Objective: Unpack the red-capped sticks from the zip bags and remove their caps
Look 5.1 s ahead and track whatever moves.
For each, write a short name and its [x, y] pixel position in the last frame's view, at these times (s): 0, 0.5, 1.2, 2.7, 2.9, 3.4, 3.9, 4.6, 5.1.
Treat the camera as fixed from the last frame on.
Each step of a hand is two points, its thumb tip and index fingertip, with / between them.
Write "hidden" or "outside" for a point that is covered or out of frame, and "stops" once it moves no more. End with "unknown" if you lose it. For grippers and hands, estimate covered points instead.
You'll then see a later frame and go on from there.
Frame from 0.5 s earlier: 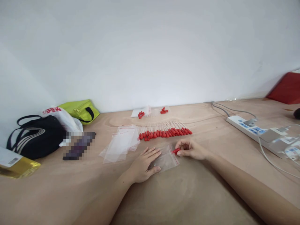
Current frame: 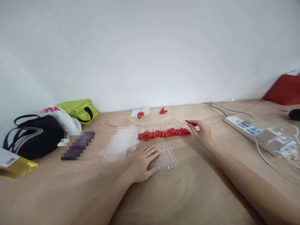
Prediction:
clear zip bag: [164, 158] [165, 158] [155, 162] [116, 142] [116, 142] [116, 142] [116, 142] hidden hidden
red-capped clear stick: [188, 122] [184, 128] hidden hidden hidden hidden hidden hidden hidden
red cap: hidden hidden hidden hidden hidden hidden [154, 138] [158, 146] [159, 149]
clear stick: hidden hidden hidden hidden hidden hidden [159, 131] [165, 146] [165, 149]
left hand: [160, 169]/[161, 153] [160, 169]/[161, 153] [154, 158]/[152, 154] [151, 146]/[151, 135] [157, 139]/[154, 127] [158, 132]/[155, 126] [155, 140]/[156, 133] [160, 147]/[161, 147] [159, 149]/[159, 152]
right hand: [190, 125]/[189, 122] [181, 134]/[179, 131] [167, 171]/[161, 169] [169, 141]/[171, 130] [165, 138]/[167, 128] [164, 133]/[164, 128] [166, 141]/[165, 131] [165, 146]/[164, 147] [166, 149]/[167, 151]

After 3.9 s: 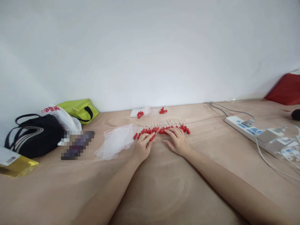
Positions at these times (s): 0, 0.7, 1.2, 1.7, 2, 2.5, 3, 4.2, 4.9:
red cap: [152, 137] [157, 146] [158, 149] [143, 143] stops
clear stick: [157, 131] [163, 146] [164, 149] [172, 139] [167, 140] stops
red cap: hidden hidden hidden hidden hidden hidden hidden [156, 151] [136, 140]
clear stick: hidden hidden hidden hidden hidden hidden hidden [162, 151] [173, 140]
left hand: [154, 140]/[154, 132] [159, 147]/[160, 147] [158, 149]/[158, 152] [144, 143]/[146, 141] [141, 143]/[141, 141] [147, 141]/[144, 138] [149, 128]/[147, 131] [157, 152]/[157, 152] [137, 142]/[138, 137]
right hand: [165, 141]/[164, 131] [164, 146]/[163, 146] [165, 149]/[166, 151] [177, 141]/[171, 139] [169, 141]/[167, 142] [163, 146]/[164, 140] [172, 143]/[172, 143] [165, 151]/[164, 152] [175, 142]/[171, 139]

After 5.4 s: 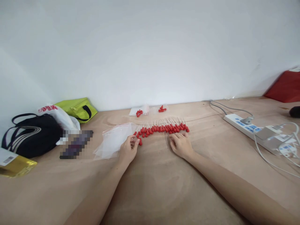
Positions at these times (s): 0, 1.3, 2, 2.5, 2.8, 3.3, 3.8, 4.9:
red cap: hidden [153, 144] [157, 149] [157, 149] [156, 149] [135, 136] [134, 140] hidden
clear stick: hidden [163, 143] [163, 148] [163, 149] [163, 149] [170, 135] [168, 140] hidden
left hand: [138, 140]/[136, 138] [154, 146]/[153, 146] [156, 149]/[157, 149] [154, 149]/[157, 151] [154, 149]/[156, 151] [136, 139]/[137, 135] [139, 139]/[137, 139] [153, 146]/[154, 146]
right hand: [171, 139]/[169, 139] [165, 147]/[164, 136] [166, 148]/[166, 149] [167, 149]/[166, 149] [166, 149]/[166, 150] [173, 139]/[169, 137] [165, 145]/[167, 140] [165, 145]/[164, 137]

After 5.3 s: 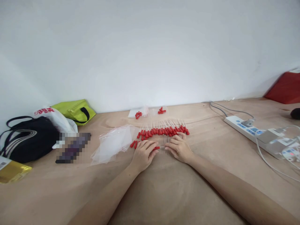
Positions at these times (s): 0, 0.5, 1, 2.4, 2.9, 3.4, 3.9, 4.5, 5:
red cap: [156, 148] [157, 151] [156, 150] [142, 145] [132, 137] hidden hidden hidden hidden
clear stick: [163, 148] [163, 150] [162, 150] [173, 144] [164, 138] hidden hidden hidden hidden
clear stick: hidden hidden hidden hidden hidden hidden hidden [161, 141] [160, 149]
left hand: [157, 151]/[159, 145] [155, 150]/[156, 153] [154, 149]/[156, 153] [144, 146]/[147, 149] [134, 137]/[132, 135] [135, 137]/[134, 137] [135, 133]/[134, 136] [148, 147]/[149, 148] [154, 150]/[155, 146]
right hand: [166, 147]/[164, 146] [166, 150]/[166, 151] [166, 150]/[166, 151] [174, 144]/[173, 146] [167, 142]/[163, 140] [158, 152]/[160, 144] [163, 145]/[164, 142] [167, 147]/[168, 133] [165, 148]/[163, 148]

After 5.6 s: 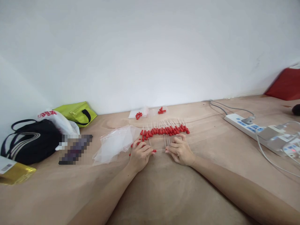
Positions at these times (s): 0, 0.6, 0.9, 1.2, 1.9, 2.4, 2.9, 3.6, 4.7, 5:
red cap: [154, 151] [141, 141] [134, 137] hidden hidden hidden hidden hidden hidden hidden
clear stick: [161, 151] [163, 143] [165, 140] hidden hidden hidden hidden hidden hidden hidden
red cap: hidden hidden hidden hidden [151, 143] [157, 149] [158, 153] [143, 139] hidden hidden
clear stick: hidden hidden hidden hidden [161, 137] [165, 148] [164, 152] [164, 139] hidden hidden
left hand: [154, 151]/[154, 153] [139, 143]/[142, 140] [133, 138]/[133, 133] [140, 134]/[137, 135] [149, 145]/[148, 146] [156, 150]/[156, 149] [158, 153]/[159, 153] [141, 141]/[143, 138] [135, 138]/[131, 142] [146, 137]/[142, 137]
right hand: [167, 151]/[167, 152] [169, 145]/[167, 145] [166, 141]/[164, 142] [160, 147]/[162, 146] [167, 146]/[169, 136] [166, 148]/[165, 147] [167, 152]/[165, 152] [171, 144]/[166, 140] [158, 151]/[161, 143] [165, 150]/[166, 143]

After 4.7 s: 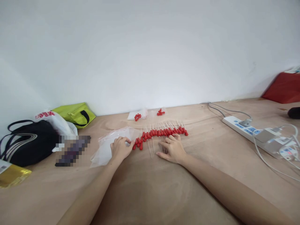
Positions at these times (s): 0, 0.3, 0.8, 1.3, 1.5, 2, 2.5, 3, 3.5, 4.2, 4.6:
red cap: hidden hidden [134, 142] [156, 152] [156, 150] [156, 154] [156, 156] [148, 153] [131, 135] hidden hidden
clear stick: hidden hidden [141, 133] [164, 150] [164, 150] [162, 154] [162, 156] [166, 152] [162, 144] hidden hidden
left hand: [134, 140]/[129, 144] [145, 138]/[140, 138] [139, 138]/[137, 140] [152, 152]/[152, 151] [155, 154]/[156, 147] [155, 154]/[156, 155] [154, 154]/[156, 157] [148, 153]/[150, 155] [131, 137]/[129, 134] [141, 132]/[138, 138] [142, 133]/[139, 136]
right hand: [157, 153]/[159, 145] [163, 152]/[165, 145] [168, 149]/[168, 145] [164, 152]/[161, 146] [164, 151]/[162, 149] [164, 154]/[162, 155] [164, 155]/[164, 156] [168, 152]/[168, 154] [166, 144]/[164, 144] [156, 151]/[159, 146] [167, 149]/[169, 146]

